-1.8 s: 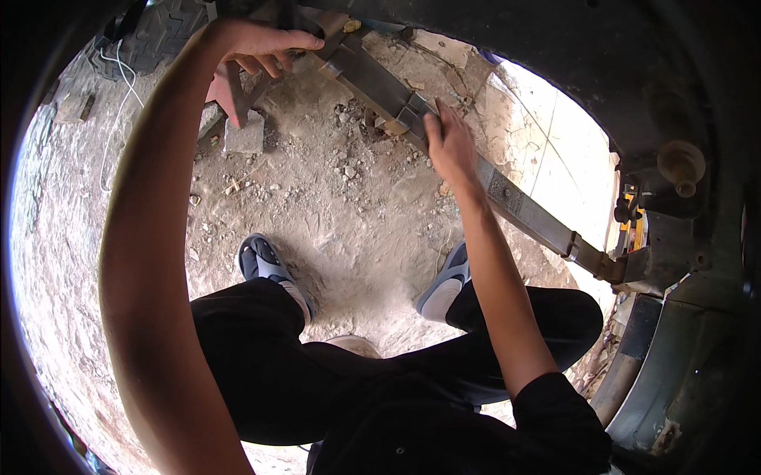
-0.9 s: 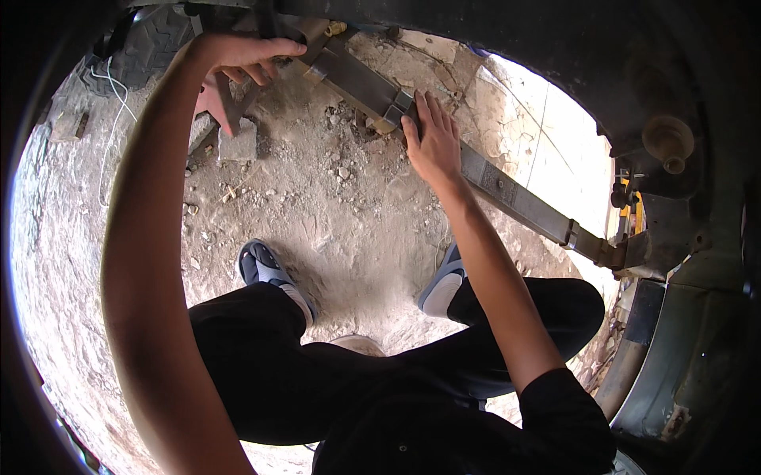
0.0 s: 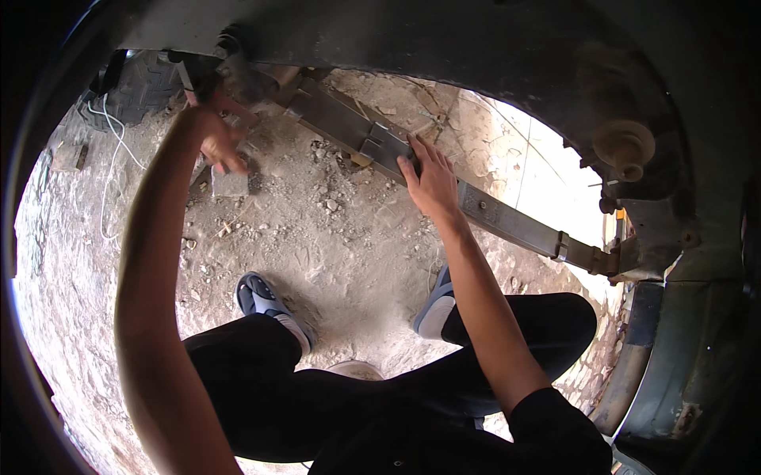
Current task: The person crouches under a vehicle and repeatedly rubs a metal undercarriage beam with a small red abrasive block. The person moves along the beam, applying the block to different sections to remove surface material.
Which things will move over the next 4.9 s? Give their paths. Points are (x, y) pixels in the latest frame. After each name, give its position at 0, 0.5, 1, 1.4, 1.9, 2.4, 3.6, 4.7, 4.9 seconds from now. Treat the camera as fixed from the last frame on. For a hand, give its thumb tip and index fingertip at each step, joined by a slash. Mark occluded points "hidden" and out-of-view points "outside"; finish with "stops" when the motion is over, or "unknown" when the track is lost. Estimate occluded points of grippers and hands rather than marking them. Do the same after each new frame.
small reddish-brown abrasive pad: (413, 156) (412, 159) (415, 162) (417, 163) (395, 158) (401, 161) (385, 161) (385, 154) (394, 154)
left hand: (243, 171)/(238, 149) (328, 233)/(320, 213) (323, 156)/(360, 104) (334, 146)/(357, 111) (328, 144)/(359, 113) (325, 136)/(354, 112) (335, 142)/(362, 116) stops
right hand: (406, 152)/(419, 135) (391, 161)/(419, 132) unknown

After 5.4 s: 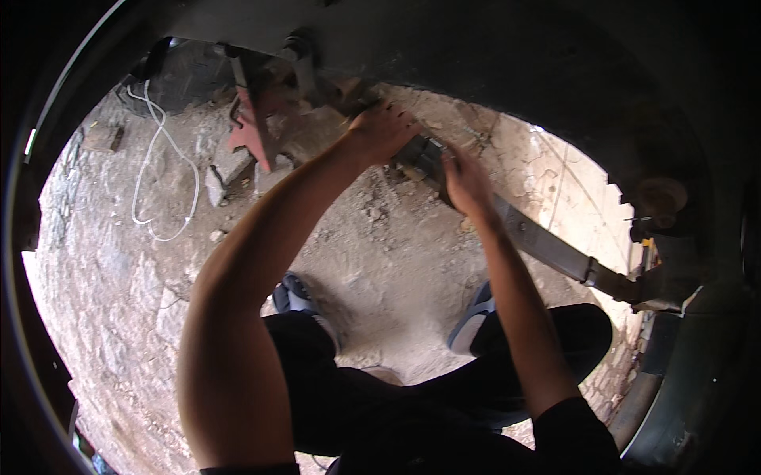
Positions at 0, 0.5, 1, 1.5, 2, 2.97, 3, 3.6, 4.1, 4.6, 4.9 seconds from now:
left hand: (390, 150)/(417, 126) (388, 153)/(416, 126) (381, 153)/(408, 131) (375, 152)/(402, 131) (378, 158)/(408, 128) (391, 157)/(416, 136) (389, 158)/(414, 136) (381, 156)/(409, 129) (383, 152)/(407, 130) (392, 149)/(410, 130) (389, 159)/(412, 132)
right hand: (447, 153)/(453, 141) (458, 148)/(458, 149) (456, 153)/(454, 153) (453, 152)/(451, 151) (459, 149)/(453, 147) (466, 156)/(461, 156) (465, 156)/(459, 155) (450, 156)/(450, 147) (456, 172)/(463, 157) (456, 156)/(464, 141) (458, 154)/(465, 135)

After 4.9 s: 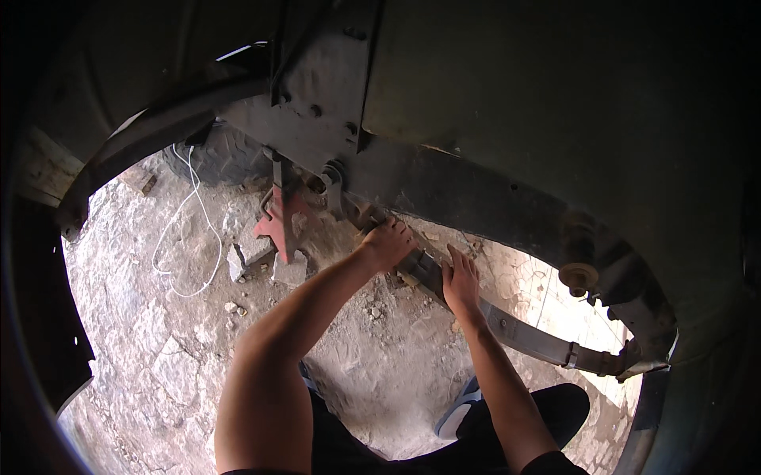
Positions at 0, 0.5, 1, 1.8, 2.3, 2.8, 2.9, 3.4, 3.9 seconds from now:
right hand: (447, 263)/(454, 247) (442, 259)/(450, 249) (454, 262)/(462, 253) (459, 254)/(468, 251) (459, 256)/(468, 257) (450, 258)/(455, 269) (451, 257)/(455, 270) (462, 248)/(462, 259) (464, 254)/(462, 263)

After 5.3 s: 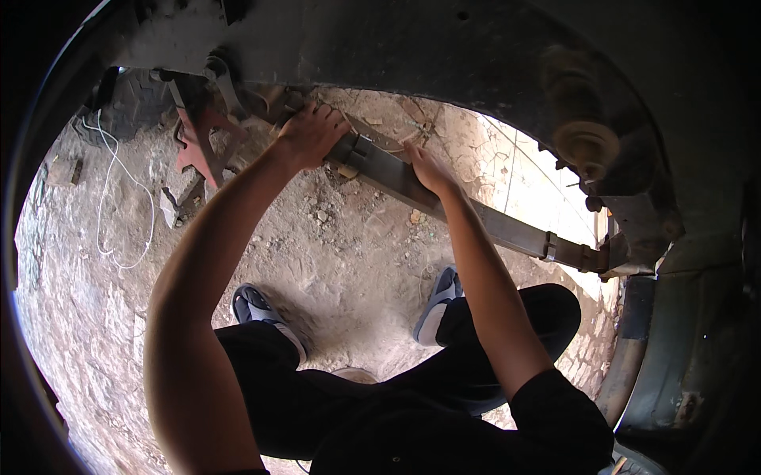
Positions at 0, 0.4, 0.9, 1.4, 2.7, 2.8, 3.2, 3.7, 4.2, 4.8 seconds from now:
right hand: (407, 145)/(407, 149) (404, 136)/(408, 143) (413, 144)/(416, 151) (409, 140)/(412, 153) (400, 154)/(409, 144) (399, 151)/(408, 142) (396, 128)/(397, 136) (397, 166)/(412, 148) (383, 139)/(395, 122) (384, 128)/(401, 119)

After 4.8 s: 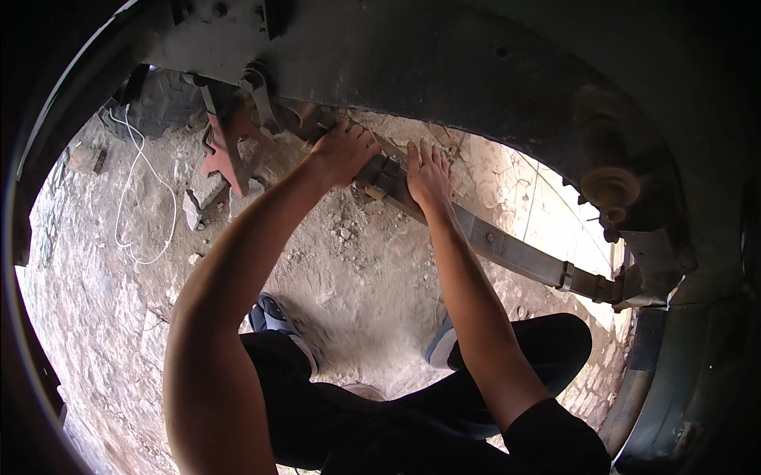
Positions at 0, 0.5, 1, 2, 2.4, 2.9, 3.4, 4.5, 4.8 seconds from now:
small reddish-brown abrasive pad: hidden hidden hidden hidden (404, 197) (398, 179) hidden (425, 190) (401, 182)
right hand: (409, 150)/(426, 142) (422, 174)/(436, 160) (413, 166)/(413, 171) (406, 167)/(419, 154) (387, 196)/(417, 166) (388, 176)/(411, 152) (426, 179)/(440, 161) (401, 225)/(426, 193) (386, 217)/(406, 185)

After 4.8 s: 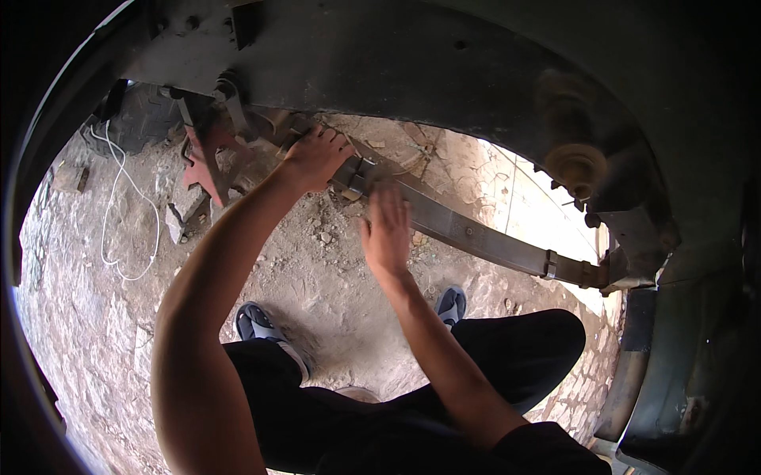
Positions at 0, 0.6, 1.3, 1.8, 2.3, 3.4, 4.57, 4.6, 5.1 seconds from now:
small reddish-brown abrasive pad: (379, 182) (408, 192) (404, 188) (405, 190) (397, 183) (409, 189) (395, 202) (394, 202) (381, 200)
right hand: (366, 217)/(384, 184) (400, 219)/(418, 189) (389, 219)/(403, 193) (396, 212)/(419, 185) (377, 222)/(398, 187) (392, 220)/(410, 188) (393, 230)/(402, 197) (394, 230)/(401, 198) (401, 225)/(398, 194)

